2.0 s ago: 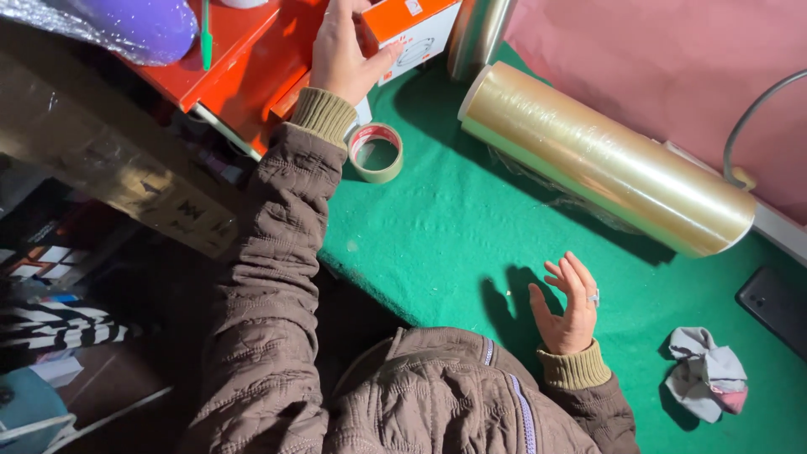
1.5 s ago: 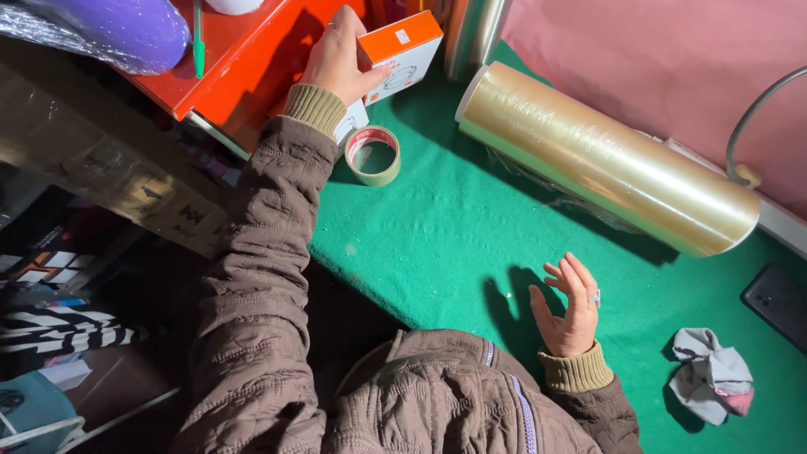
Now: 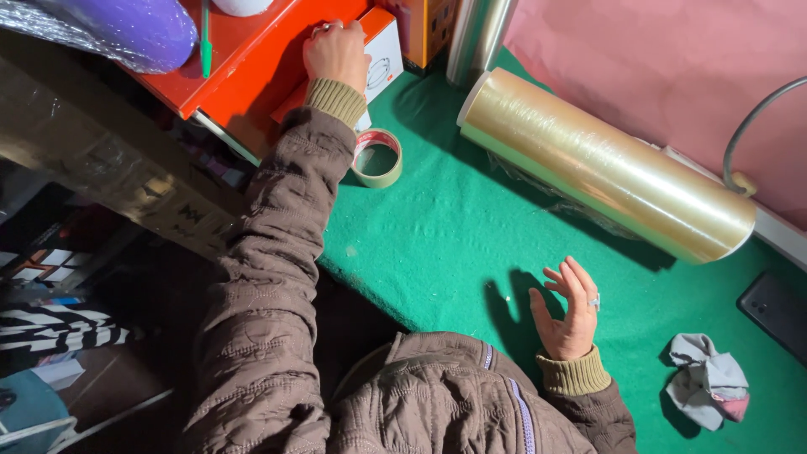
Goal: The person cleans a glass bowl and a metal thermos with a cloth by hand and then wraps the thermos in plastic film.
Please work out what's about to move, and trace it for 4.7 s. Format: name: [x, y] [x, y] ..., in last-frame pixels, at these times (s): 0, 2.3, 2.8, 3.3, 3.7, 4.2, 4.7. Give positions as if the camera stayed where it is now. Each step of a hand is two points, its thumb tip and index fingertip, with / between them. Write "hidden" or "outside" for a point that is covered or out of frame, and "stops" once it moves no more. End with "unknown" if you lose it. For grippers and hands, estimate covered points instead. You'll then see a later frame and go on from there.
orange and white Deli Glass box: [376, 53] [384, 39] stops
stainless steel thermos: [477, 38] hidden outside [484, 214] [510, 214] [529, 174] [495, 201]
grey cloth with pink patch: [707, 381] [707, 381] [707, 381] [703, 363] [741, 375] [494, 212] [591, 163]
right hand: [534, 290]/[562, 264] [542, 283]/[563, 261] [550, 287]/[578, 265] [663, 363]/[703, 350] [716, 383]/[729, 363] [491, 230]/[474, 215] [585, 173]/[586, 125]

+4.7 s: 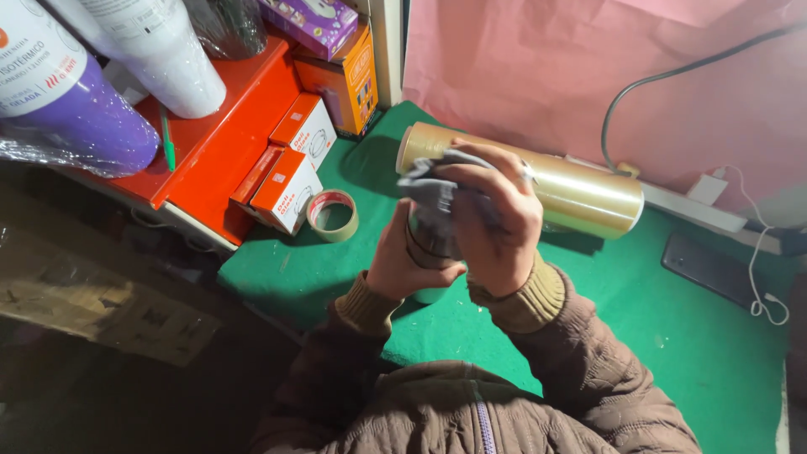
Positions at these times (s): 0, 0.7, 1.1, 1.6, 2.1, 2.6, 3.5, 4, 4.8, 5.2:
stainless steel thermos: [431, 240] [432, 241] [445, 240] [428, 229] [422, 257] [408, 290] [409, 276] [412, 279] [392, 287] [419, 284]
grey cloth with pink patch: [448, 195] [447, 203] [449, 167] [481, 221] [480, 243] [380, 287] [419, 246] [407, 252] [479, 255] [437, 251]
left hand: [459, 275]/[431, 201] [446, 255]/[440, 195] [460, 275]/[438, 193] [443, 270]/[417, 194] [438, 303]/[390, 220] [366, 354]/[328, 291] [378, 330]/[342, 271] [376, 333]/[345, 268] [338, 329]/[305, 273] [382, 343]/[356, 282]
right hand: [463, 202]/[451, 170] [428, 232]/[424, 208] [430, 191]/[419, 177] [473, 223]/[460, 195] [472, 267]/[472, 233] [391, 314]/[373, 283] [436, 266]/[416, 249] [426, 272]/[406, 250] [488, 268]/[478, 248] [450, 269]/[438, 250]

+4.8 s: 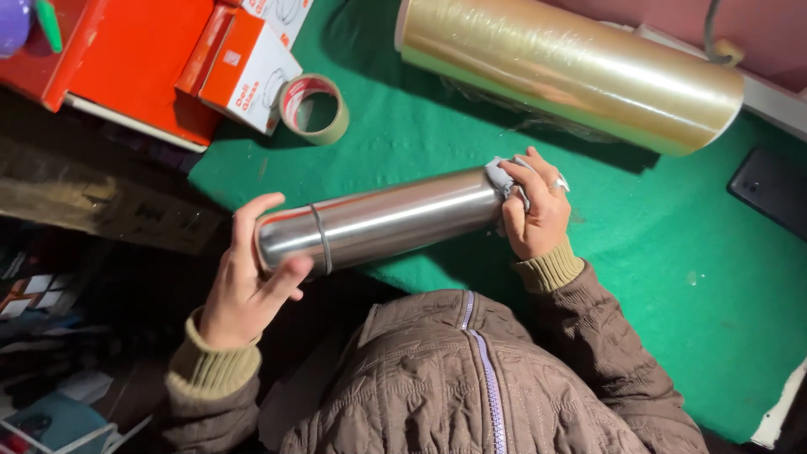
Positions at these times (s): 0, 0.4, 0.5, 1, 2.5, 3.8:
stainless steel thermos: [388, 219] [420, 234] [437, 234] [414, 226] [423, 210] [421, 227]
grey cloth with pink patch: [507, 184] [449, 188] [378, 228] [502, 169] [317, 267] [473, 192]
left hand: [315, 279]/[273, 200] [369, 301]/[332, 235] [376, 300]/[346, 241] [361, 288]/[310, 219] [367, 273]/[334, 219] [362, 282]/[316, 219]
right hand: [514, 194]/[505, 167] [465, 203]/[451, 177] [419, 243]/[401, 202] [505, 187]/[494, 164] [344, 271]/[307, 229] [478, 207]/[471, 177]

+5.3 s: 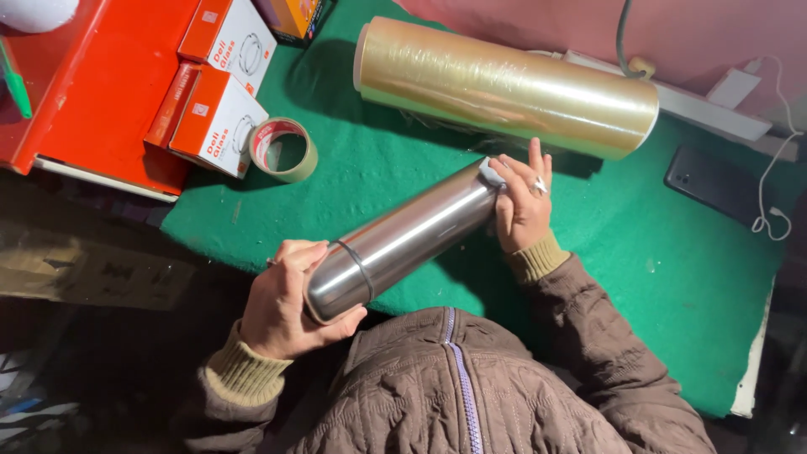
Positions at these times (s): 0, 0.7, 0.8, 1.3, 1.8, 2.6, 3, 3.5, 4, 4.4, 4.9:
stainless steel thermos: [406, 240] [433, 262] [454, 246] [418, 234] [495, 219] [484, 238] [478, 222] [516, 215] stops
grey cloth with pink patch: [494, 174] [433, 244] [391, 284] [514, 175] [600, 259] [477, 214] [167, 93] [202, 79] stops
roll of plastic film: [506, 87] [506, 87] [506, 87] [506, 87] [506, 87] [506, 87] [506, 87] [506, 87] [518, 81] [526, 70] [534, 77]
left hand: [361, 315]/[319, 245] [368, 314]/[388, 315] [377, 309]/[396, 315] [337, 287]/[348, 269] [390, 241]/[399, 181] [456, 248]/[475, 210] [216, 124]/[169, 77] [391, 99]/[356, 62] [407, 92]/[380, 85] [415, 74]/[396, 87] [421, 107]/[387, 91]
right hand: [500, 194]/[486, 165] [457, 255]/[437, 226] [429, 282]/[397, 251] [521, 177]/[506, 166] [603, 235]/[600, 234] [515, 283]/[508, 194] [490, 254]/[495, 212] [613, 200]/[663, 160] [614, 161]/[608, 160] [614, 143]/[589, 149] [599, 151]/[588, 143]

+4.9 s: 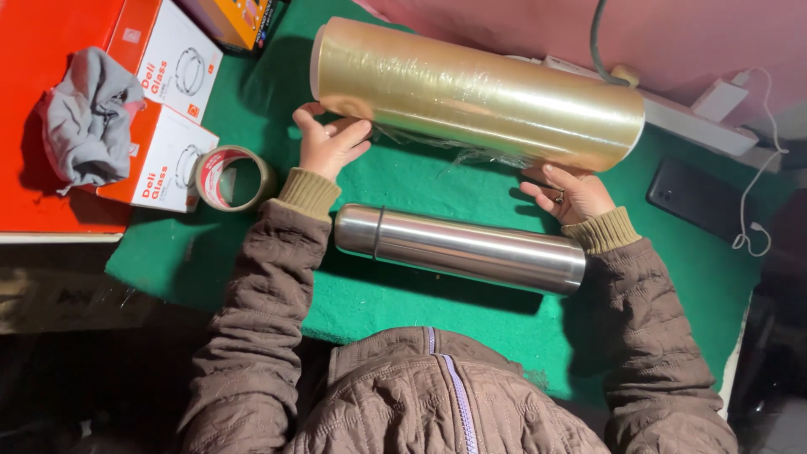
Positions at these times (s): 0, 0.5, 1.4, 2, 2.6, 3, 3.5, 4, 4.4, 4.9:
left hand: [363, 125]/[326, 106] [375, 125]/[334, 100] [354, 134]/[335, 102] [352, 128]/[332, 106] [353, 119]/[357, 125] [352, 126]/[357, 133] [351, 126]/[353, 134] [349, 125]/[352, 136] [345, 121]/[347, 134] [338, 112]/[342, 127]
right hand: [548, 168]/[539, 157] [545, 167]/[536, 155] [547, 190]/[545, 186] [536, 174]/[527, 162] [534, 201]/[528, 195] [538, 203]/[538, 201] [547, 193]/[544, 193] [560, 187]/[556, 186] [586, 183]/[578, 189] [623, 180]/[617, 181]

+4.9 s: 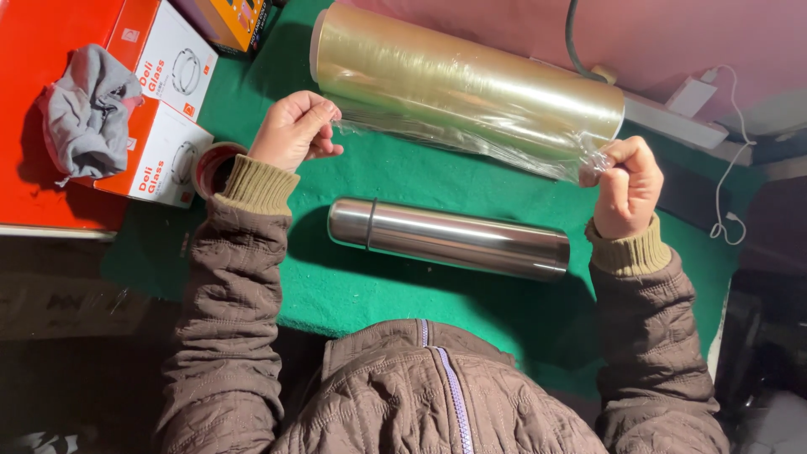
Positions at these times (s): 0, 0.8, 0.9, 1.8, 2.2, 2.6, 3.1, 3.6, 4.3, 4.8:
roll of plastic film: [467, 83] [462, 79] [464, 80] [447, 67] [443, 54] [452, 45] [456, 35] [452, 46] [444, 57] [432, 72]
left hand: [329, 106]/[334, 120] [341, 128]/[343, 134] [345, 122]/[347, 129] [337, 81]/[339, 86] [336, 53]/[338, 64] [342, 34]/[345, 45] [334, 29]/[332, 40] [306, 44]/[313, 43] [259, 105]/[265, 121] [260, 219]/[271, 222]
right hand: [611, 166]/[604, 167] [582, 172]/[618, 137] [583, 173]/[619, 136] [554, 162]/[605, 121] [555, 140]/[592, 92] [582, 105]/[602, 74] [595, 119]/[607, 87] [611, 133]/[638, 99] [652, 227]/[689, 193] [532, 317]/[534, 298]

